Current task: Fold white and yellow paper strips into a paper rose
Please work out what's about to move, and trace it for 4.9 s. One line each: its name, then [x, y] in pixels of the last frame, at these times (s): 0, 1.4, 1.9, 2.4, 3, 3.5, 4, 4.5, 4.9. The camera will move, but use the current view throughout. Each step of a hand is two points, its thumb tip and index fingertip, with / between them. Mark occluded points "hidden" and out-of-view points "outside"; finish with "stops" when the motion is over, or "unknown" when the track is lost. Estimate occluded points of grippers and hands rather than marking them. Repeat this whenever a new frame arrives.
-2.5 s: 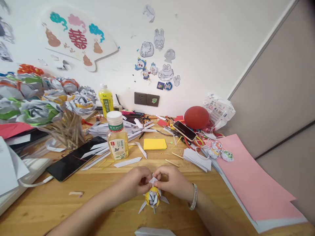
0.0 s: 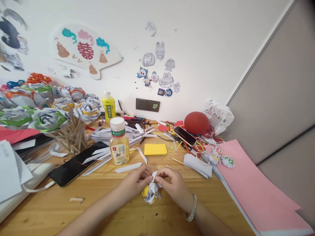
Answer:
white and yellow paper rose: [151, 191] [153, 190] [155, 187] [155, 185] [155, 203] [156, 199] [157, 202] [156, 198] [154, 197]
left hand: [156, 176]/[151, 178] [153, 175]/[151, 179] [155, 177]/[155, 178] [154, 178]/[153, 183] [159, 190]/[149, 187] [151, 187]/[150, 191] [156, 188]/[152, 188] [159, 184]/[152, 188] [158, 183]/[151, 187]
right hand: [157, 177]/[155, 177] [158, 179]/[155, 177] [158, 178]/[155, 176] [158, 178]/[158, 180] [151, 192]/[158, 188] [157, 186]/[159, 188] [155, 189]/[156, 192] [154, 184]/[154, 187] [160, 189]/[154, 192]

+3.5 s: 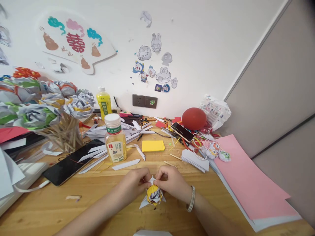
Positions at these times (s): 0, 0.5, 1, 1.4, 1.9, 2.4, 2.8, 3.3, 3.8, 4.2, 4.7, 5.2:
white and yellow paper rose: [154, 194] [155, 197] [154, 194] [152, 193] [151, 192] [149, 191] [149, 180] [150, 181] [152, 190] [153, 194] [153, 195] [154, 197]
left hand: [149, 183]/[148, 187] [154, 184]/[150, 184] [156, 180]/[150, 184] [155, 179]/[149, 183] [153, 178]/[148, 183] [151, 172]/[148, 179] [152, 169]/[150, 172] [152, 174]/[152, 172] [155, 178]/[149, 182] [157, 181]/[151, 178] [158, 182]/[149, 180] [155, 185]/[148, 182]
right hand: [155, 182]/[157, 183] [153, 185]/[154, 188] [152, 180]/[152, 183] [157, 184]/[152, 188] [161, 179]/[149, 180] [151, 176]/[152, 175] [157, 171]/[156, 171] [155, 173]/[151, 171] [154, 180]/[157, 177] [152, 182]/[156, 177] [150, 183]/[154, 178] [150, 184]/[154, 179]

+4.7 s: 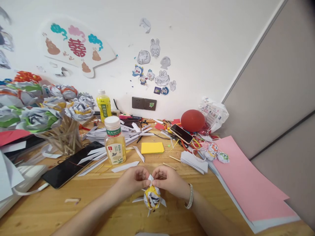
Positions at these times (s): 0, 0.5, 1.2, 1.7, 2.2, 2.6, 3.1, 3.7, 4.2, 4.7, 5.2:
white and yellow paper rose: [152, 197] [153, 199] [153, 198] [153, 194] [150, 192] [148, 193] [151, 189] [152, 188] [148, 191] [149, 187] [147, 190]
left hand: [157, 183]/[148, 182] [154, 187]/[147, 185] [152, 187]/[150, 185] [154, 175]/[147, 180] [154, 173]/[146, 178] [155, 175]/[147, 179] [153, 168]/[148, 177] [153, 176]/[152, 177] [152, 173]/[150, 175] [157, 194]/[161, 182] [156, 196]/[156, 189]
right hand: [149, 185]/[153, 180] [149, 186]/[153, 181] [154, 185]/[156, 187] [151, 180]/[150, 184] [153, 185]/[146, 184] [154, 193]/[145, 192] [152, 176]/[153, 177] [155, 176]/[151, 173] [151, 181]/[152, 180] [155, 175]/[156, 176] [155, 177]/[156, 178]

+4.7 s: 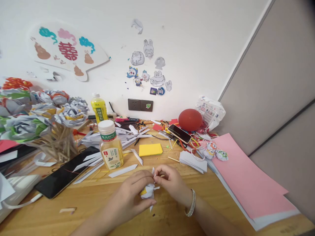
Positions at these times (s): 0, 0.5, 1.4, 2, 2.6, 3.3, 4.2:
white and yellow paper rose: [147, 191] [146, 194] [146, 191] [148, 183] [146, 192] [150, 192] [151, 185]
left hand: [155, 198]/[159, 185] [155, 200]/[155, 193] [153, 195]/[154, 191] [155, 193]/[155, 177] [148, 174]/[148, 179] [150, 180]/[151, 183] [148, 181]/[152, 186]
right hand: [153, 178]/[155, 179] [153, 180]/[155, 181] [153, 175]/[157, 177] [150, 177]/[152, 172] [148, 184]/[147, 178] [152, 181]/[152, 180] [154, 180]/[151, 179]

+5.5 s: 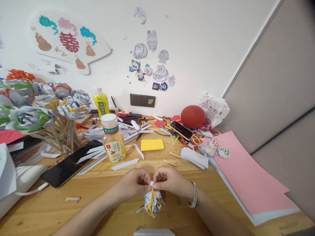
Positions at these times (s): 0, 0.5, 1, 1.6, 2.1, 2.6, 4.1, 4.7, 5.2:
white and yellow paper rose: [153, 201] [154, 199] [150, 197] [148, 192] [147, 185] [149, 171] [143, 164] [137, 163] [144, 174]
left hand: [156, 189]/[150, 187] [150, 185]/[150, 195] [155, 181]/[148, 186] [155, 175]/[148, 181] [152, 170]/[146, 176] [147, 161]/[148, 162] [150, 171]/[148, 154] [142, 165]/[142, 158] [151, 178]/[150, 170]
right hand: [150, 189]/[154, 186] [151, 187]/[156, 189] [150, 184]/[151, 187] [151, 181]/[147, 182] [156, 181]/[146, 178] [150, 184]/[151, 157] [149, 172]/[147, 156] [166, 163]/[162, 164] [153, 173]/[152, 176]

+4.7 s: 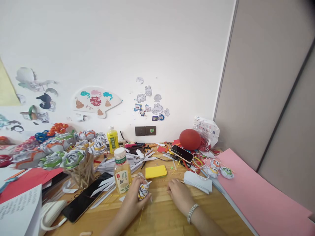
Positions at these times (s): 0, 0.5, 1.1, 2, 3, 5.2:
white and yellow paper rose: [143, 191] [150, 204] [150, 202] [153, 195] [153, 196] hidden
left hand: [148, 193]/[148, 185] [157, 207]/[156, 199] [156, 213]/[155, 184] [153, 200]/[154, 204] [153, 207]/[154, 202] unknown
right hand: [171, 190]/[168, 192] [158, 200]/[157, 204] [156, 206]/[151, 208] [153, 204]/[155, 201] [149, 212]/[156, 203] [213, 168]/[213, 162]

